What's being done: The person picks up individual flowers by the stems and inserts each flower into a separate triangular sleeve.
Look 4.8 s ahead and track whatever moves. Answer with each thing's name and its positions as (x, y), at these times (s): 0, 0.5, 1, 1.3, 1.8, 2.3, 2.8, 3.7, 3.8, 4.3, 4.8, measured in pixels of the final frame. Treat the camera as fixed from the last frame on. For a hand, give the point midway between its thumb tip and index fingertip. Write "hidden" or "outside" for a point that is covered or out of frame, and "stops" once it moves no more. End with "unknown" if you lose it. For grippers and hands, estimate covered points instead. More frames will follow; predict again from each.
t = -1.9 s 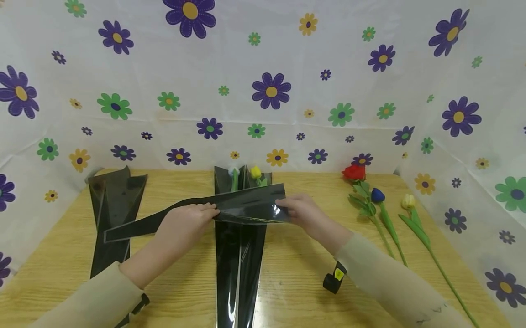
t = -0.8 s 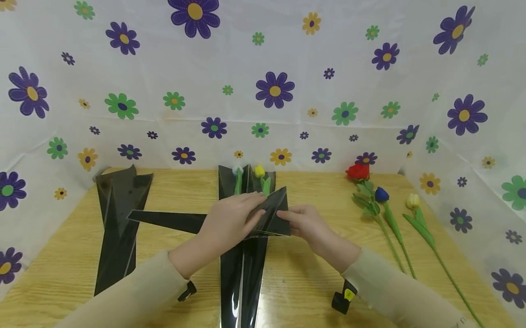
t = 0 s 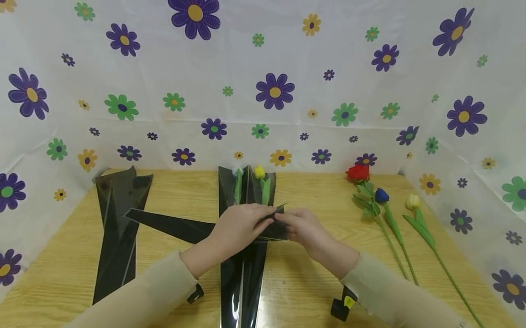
black triangular flower sleeve: (224, 231) (222, 233) (223, 233) (223, 235) (222, 234) (225, 224) (228, 218) (221, 231) stops
left hand: (266, 212) (264, 215) (264, 214) (261, 211) (259, 208) (260, 207) (261, 204) (255, 207) (254, 207) stops
right hand: (264, 216) (261, 219) (265, 219) (270, 221) (272, 221) (276, 222) (275, 225) (299, 217) (307, 214) (336, 206) (356, 197)

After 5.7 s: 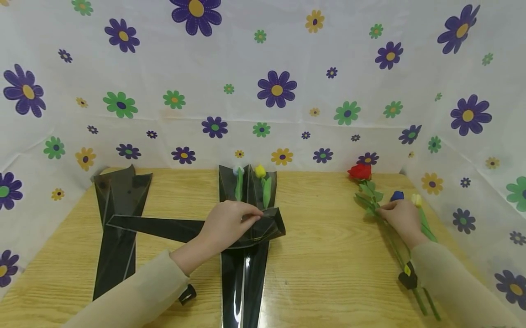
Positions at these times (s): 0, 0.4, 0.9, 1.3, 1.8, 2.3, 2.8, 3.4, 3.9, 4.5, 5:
red rose: (377, 212) (376, 212) (377, 211) (379, 212) (380, 210) (370, 203) (363, 192) (361, 172) (355, 168) (344, 173) (336, 176)
right hand: (364, 208) (361, 210) (363, 214) (365, 210) (364, 205) (356, 192) (350, 181) (353, 159) (352, 155) (336, 162) (328, 169)

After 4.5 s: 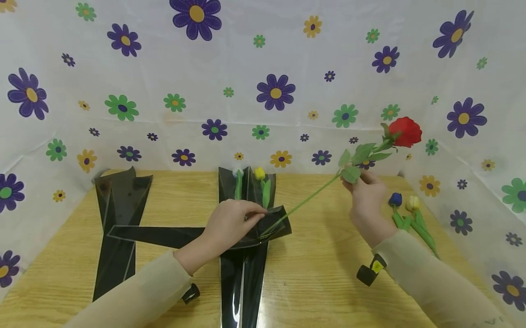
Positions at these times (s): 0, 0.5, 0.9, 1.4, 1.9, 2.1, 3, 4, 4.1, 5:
black triangular flower sleeve: (219, 237) (221, 238) (222, 238) (221, 236) (222, 233) (222, 232) (225, 230) (223, 225) stops
red rose: (341, 174) (332, 177) (320, 186) (307, 194) (299, 200) (295, 202) (288, 205) (281, 209) (280, 209) (285, 210)
left hand: (258, 212) (260, 210) (260, 208) (259, 206) (260, 203) (261, 202) (263, 198) (262, 196) (262, 195) (265, 198)
right hand: (334, 164) (326, 170) (314, 180) (301, 189) (295, 192) (292, 194) (286, 197) unknown

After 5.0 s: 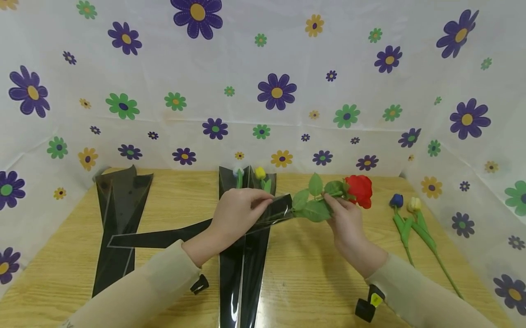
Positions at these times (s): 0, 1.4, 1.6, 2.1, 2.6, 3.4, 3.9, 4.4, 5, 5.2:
black triangular flower sleeve: (220, 228) (225, 226) (224, 225) (227, 221) (229, 217) (224, 213) (225, 212) (227, 213) stops
red rose: (285, 210) (268, 215) (266, 215) (262, 217) (253, 216) (249, 213) (238, 212) (232, 214) (227, 216) (228, 217)
right hand: (314, 192) (294, 195) (291, 195) (284, 199) (276, 205) (305, 205) (292, 204) (282, 210) (273, 216) (274, 217)

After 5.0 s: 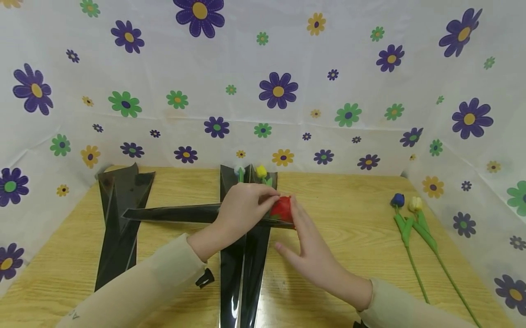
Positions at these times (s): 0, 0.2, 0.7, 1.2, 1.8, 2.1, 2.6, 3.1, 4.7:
black triangular flower sleeve: (228, 213) (229, 214) (228, 214) (229, 214) (231, 216) (232, 217) (235, 218) (244, 227) (280, 246)
red rose: (228, 214) (229, 215) (228, 215) (230, 215) (235, 218) (235, 218) (241, 219) (257, 220) (288, 221)
left hand: (270, 195) (271, 195) (272, 193) (274, 195) (260, 188) (242, 188) (230, 207) (242, 214) (269, 215)
right hand: (274, 214) (275, 216) (285, 206) (273, 214) (275, 217) (275, 218) (281, 216) (294, 203) (290, 217)

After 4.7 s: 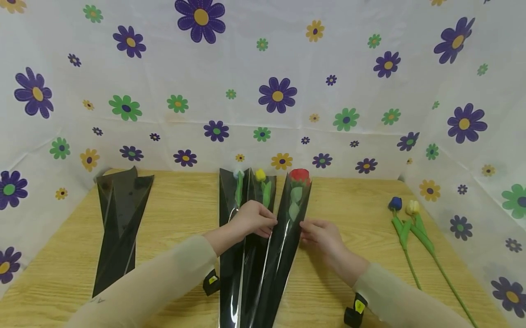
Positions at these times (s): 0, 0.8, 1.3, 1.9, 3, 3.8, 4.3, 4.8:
black triangular flower sleeve: (118, 235) (118, 235) (118, 235) (118, 235) (118, 235) (118, 235) (126, 237) (130, 235)
left hand: (268, 218) (266, 215) (265, 213) (251, 205) (179, 185) (139, 210) (141, 220) (144, 217)
right hand: (289, 220) (289, 213) (289, 214) (288, 207) (257, 192) (224, 204) (211, 215) (206, 219)

